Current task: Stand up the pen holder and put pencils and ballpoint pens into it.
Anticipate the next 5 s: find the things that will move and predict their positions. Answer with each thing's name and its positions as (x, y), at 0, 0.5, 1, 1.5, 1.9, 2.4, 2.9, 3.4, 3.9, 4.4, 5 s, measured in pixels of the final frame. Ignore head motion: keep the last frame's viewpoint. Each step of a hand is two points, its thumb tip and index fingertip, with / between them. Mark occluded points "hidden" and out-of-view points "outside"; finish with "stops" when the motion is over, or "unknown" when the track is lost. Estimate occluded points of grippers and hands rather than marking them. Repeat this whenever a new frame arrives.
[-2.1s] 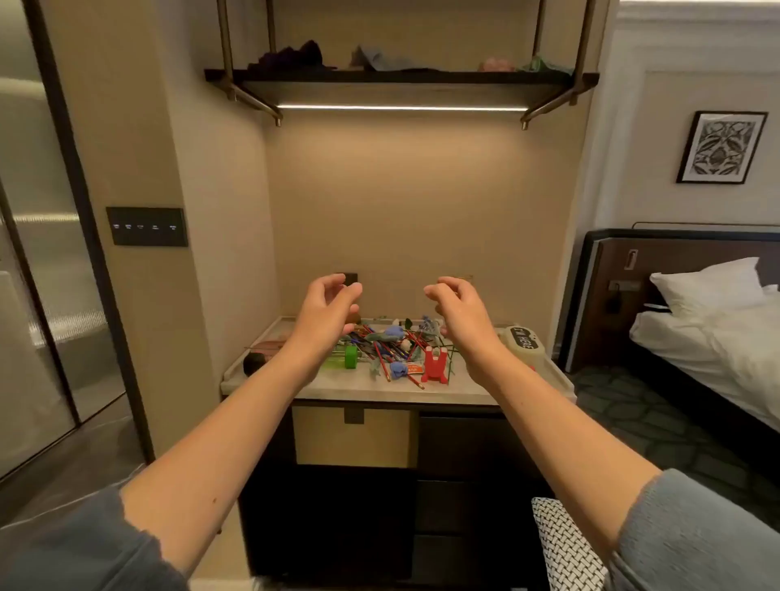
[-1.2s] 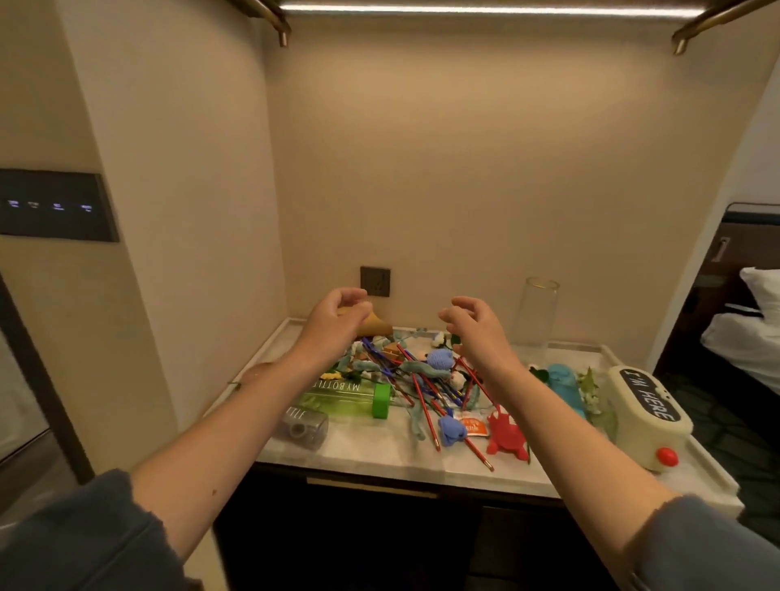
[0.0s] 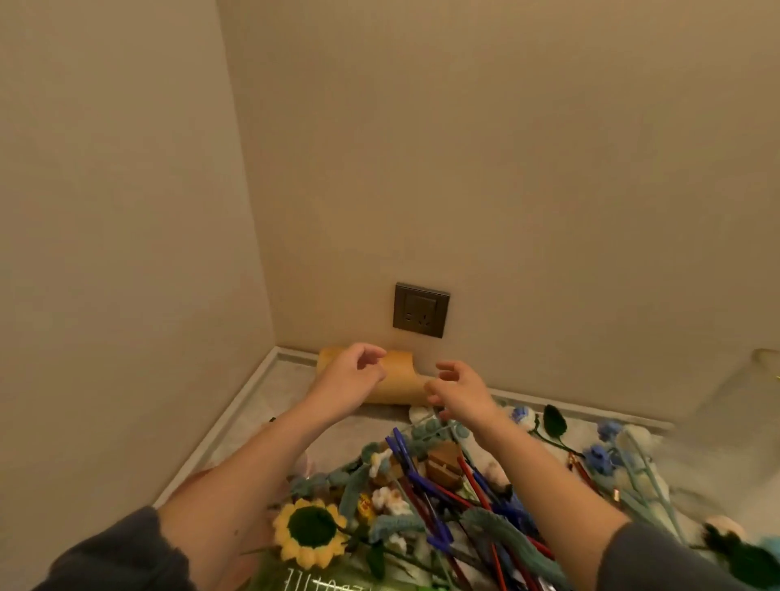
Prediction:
tan bamboo pen holder: (385, 378) (374, 375) (354, 365) (332, 366) (333, 371) stops
bunch of red pencils and blue pens: hidden hidden hidden hidden hidden hidden (473, 480) (468, 483) (515, 415) (476, 412) (421, 436)
left hand: (385, 364)/(387, 350) (365, 376)/(367, 341) (336, 387)/(327, 345) (328, 397)/(307, 367) (331, 384)/(311, 365) (391, 424)/(372, 407) (460, 495)/(459, 475) (466, 510)/(465, 487) (468, 453)/(486, 454) (471, 412)/(493, 451) (420, 410)/(436, 421)
right hand: (426, 381)/(435, 361) (399, 372)/(403, 376) (371, 365)/(373, 373) (339, 361)/(336, 352) (360, 369)/(338, 352) (422, 424)/(411, 409) (486, 490)/(475, 461) (470, 487)/(470, 492) (508, 382)/(502, 375) (472, 402)/(462, 389) (475, 448)/(459, 445)

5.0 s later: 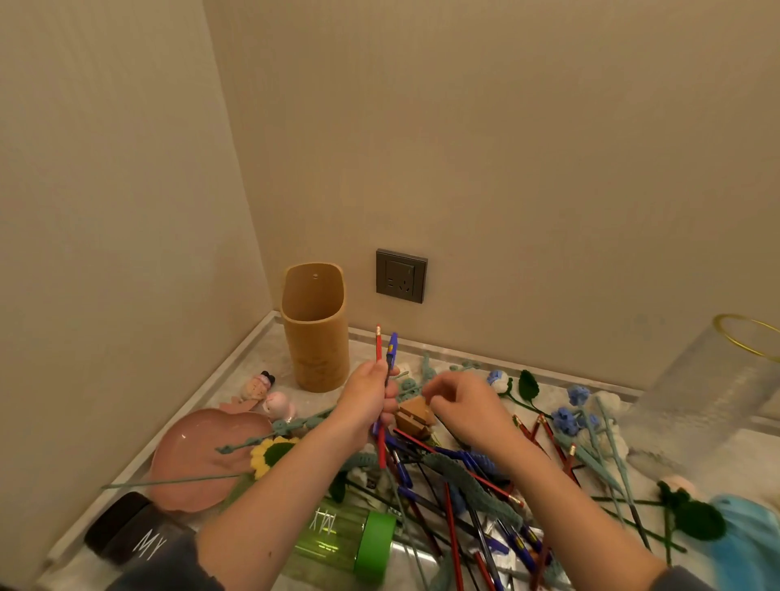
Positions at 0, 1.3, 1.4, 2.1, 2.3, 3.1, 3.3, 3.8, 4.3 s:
bunch of red pencils and blue pens: (384, 384) (410, 385) (411, 384) (345, 360) (333, 353) (320, 325) (306, 259) (331, 296) (332, 304)
red pencil with eraser: (461, 469) (461, 425) (463, 423) (403, 337) (422, 316) (268, 308) (238, 247) (300, 275) hidden
left hand: (384, 361)/(400, 373) (418, 386)/(422, 385) (419, 385)/(419, 392) (354, 356)/(360, 368) (338, 356)/(346, 360) (339, 309)/(339, 340) (312, 260)/(325, 253) (325, 296)/(328, 305) (313, 297)/(320, 269)
right hand: (433, 397)/(418, 394) (431, 389)/(420, 398) (435, 388)/(422, 403) (422, 321)/(412, 325) (454, 288)/(439, 301) (305, 286)/(309, 308) (285, 226)/(307, 255) (319, 281)/(335, 302) (341, 292)/(341, 291)

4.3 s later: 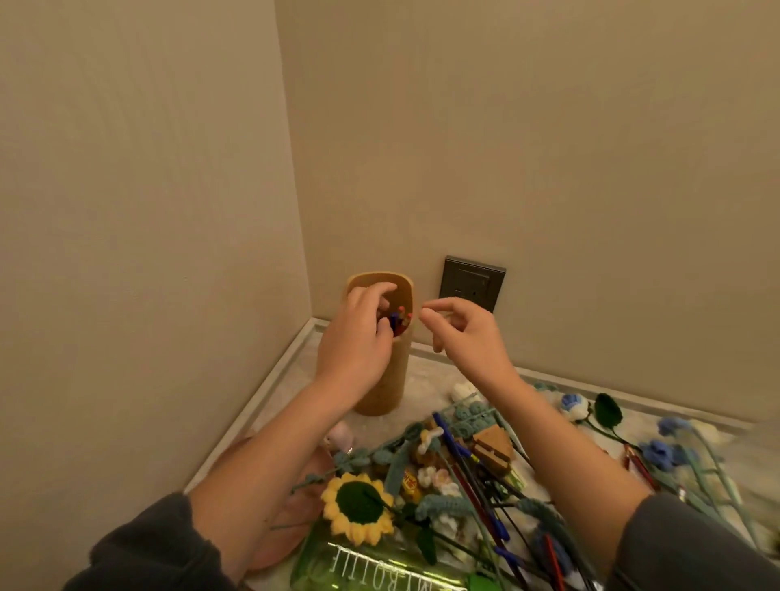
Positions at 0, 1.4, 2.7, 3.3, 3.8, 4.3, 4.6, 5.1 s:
bunch of blue ballpoint pens: (468, 469) (450, 457) (428, 430) (430, 400) (381, 272) (372, 315) (370, 323) (366, 337)
left hand: (385, 314)/(393, 281) (455, 455)/(447, 444) (440, 399)/(463, 403) (433, 371)/(447, 364) (376, 247)/(374, 262) (383, 327)/(371, 301) (419, 354)/(401, 311) (485, 489)/(501, 466)
right hand: (421, 310)/(420, 308) (466, 465)/(447, 443) (442, 413)/(429, 406) (442, 352)/(437, 346) (377, 236)/(375, 221) (387, 312)/(385, 289) (442, 358)/(437, 345) (497, 533)/(490, 512)

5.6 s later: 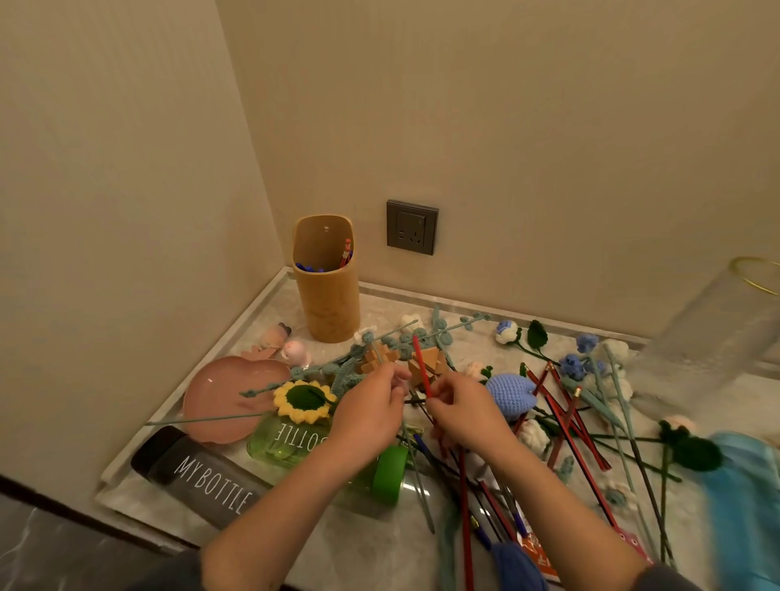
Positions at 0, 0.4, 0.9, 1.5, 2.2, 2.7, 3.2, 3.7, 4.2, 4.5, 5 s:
red pencil with eraser: (428, 390) (450, 405) (433, 449) (455, 468) (413, 456) (408, 440) (357, 384) (262, 178) (293, 241) hidden hidden
red pencil with eraser: (467, 522) (467, 522) (463, 530) (471, 405) (406, 432) (403, 416) (369, 370) (291, 187) (321, 253) hidden hidden
blue ballpoint pen: (448, 487) (448, 487) (448, 487) (448, 487) (426, 445) (429, 367) (380, 334) (337, 189) (357, 270) hidden hidden
left hand: (402, 382)/(411, 373) (433, 348)/(454, 384) (430, 412)/(445, 419) (442, 402)/(463, 419) (406, 405)/(423, 419) (403, 391)/(420, 392) (369, 351)/(389, 348) (302, 193)/(313, 195) (326, 247)/(331, 239) (327, 241)/(325, 215) (444, 351)/(450, 335)
right hand: (430, 400)/(428, 397) (440, 389)/(439, 381) (445, 467)/(484, 478) (470, 413)/(478, 412) (445, 484)/(460, 484) (451, 401)/(419, 377) (378, 364)/(377, 300) (301, 178)/(291, 165) (327, 232)/(327, 209) (344, 242)/(334, 218) (477, 379)/(465, 362)

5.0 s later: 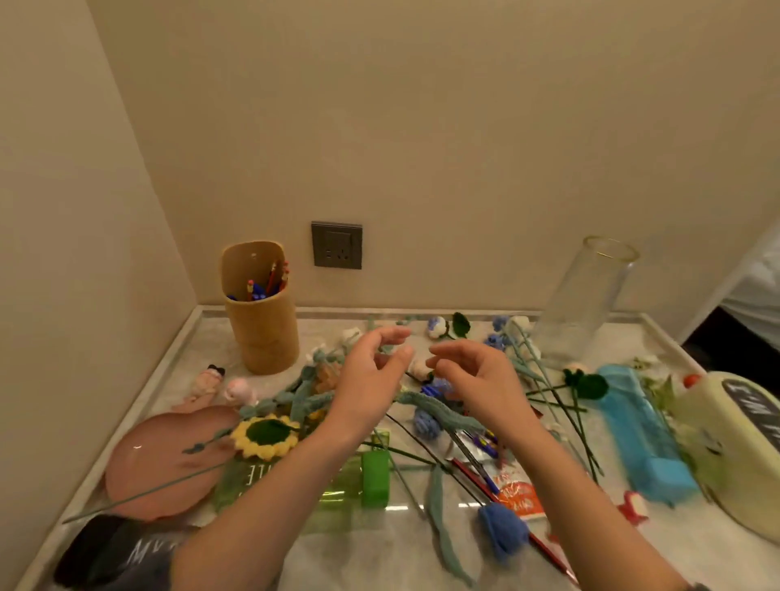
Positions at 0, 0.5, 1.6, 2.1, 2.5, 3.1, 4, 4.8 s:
red pencil with eraser: (522, 526) (522, 526) (475, 417) (412, 445) (410, 419) (431, 414) (401, 425) (384, 372)
blue ballpoint pen: (475, 463) (475, 463) (475, 463) (461, 440) (456, 415) (441, 375) (415, 404) (390, 355)
blue ballpoint pens: hidden hidden hidden hidden hidden hidden (446, 380) (398, 345)
left hand: (409, 343)/(412, 327) (503, 480)/(512, 466) (495, 423)/(504, 408) (419, 401)/(428, 386) (424, 384)/(434, 386) (427, 360)/(440, 364) (406, 374)/(418, 379) (380, 326)/(397, 322)
right hand: (439, 362)/(427, 350) (521, 463)/(503, 455) (516, 437)/(499, 436) (477, 457)/(478, 453) (480, 441)/(475, 437) (454, 400)/(441, 393) (445, 388)/(457, 395) (416, 369)/(390, 362)

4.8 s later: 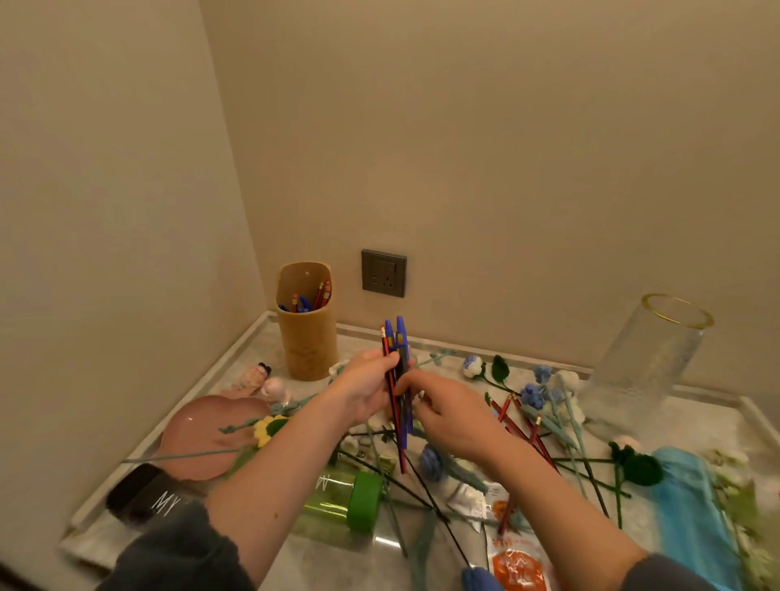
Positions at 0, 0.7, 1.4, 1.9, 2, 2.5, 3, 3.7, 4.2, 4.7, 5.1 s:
red pencil with eraser: (394, 400) (289, 250) (295, 300) hidden hidden hidden hidden hidden hidden hidden hidden
blue ballpoint pen: (399, 384) (291, 241) (298, 297) hidden hidden hidden hidden hidden hidden hidden hidden
blue ballpoint pens: (406, 375) (300, 235) (304, 281) (306, 278) (306, 280) (308, 300) hidden hidden hidden hidden hidden
red pencil with eraser: (542, 486) (542, 486) (542, 486) (542, 486) (542, 486) (542, 486) (542, 486) (542, 486) (555, 497) (548, 460) (592, 406)
left hand: (396, 355)/(414, 354) (297, 220)/(313, 212) (288, 278)/(297, 251) (302, 261)/(305, 243) (303, 257)/(305, 244) (294, 241)/(305, 243) (390, 297)/(402, 293) (506, 429)/(507, 425) (499, 439)/(508, 423) (508, 450)/(509, 419) (534, 445)/(531, 432)
right hand: (420, 403)/(396, 390) (297, 250)/(293, 241) (293, 286)/(292, 285) (302, 278)/(299, 275) (304, 278)/(303, 274) (310, 281)/(307, 248) (423, 333)/(426, 310) (526, 465)/(545, 470) (519, 456)/(538, 471) (529, 431)/(541, 446) (582, 373)/(578, 392)

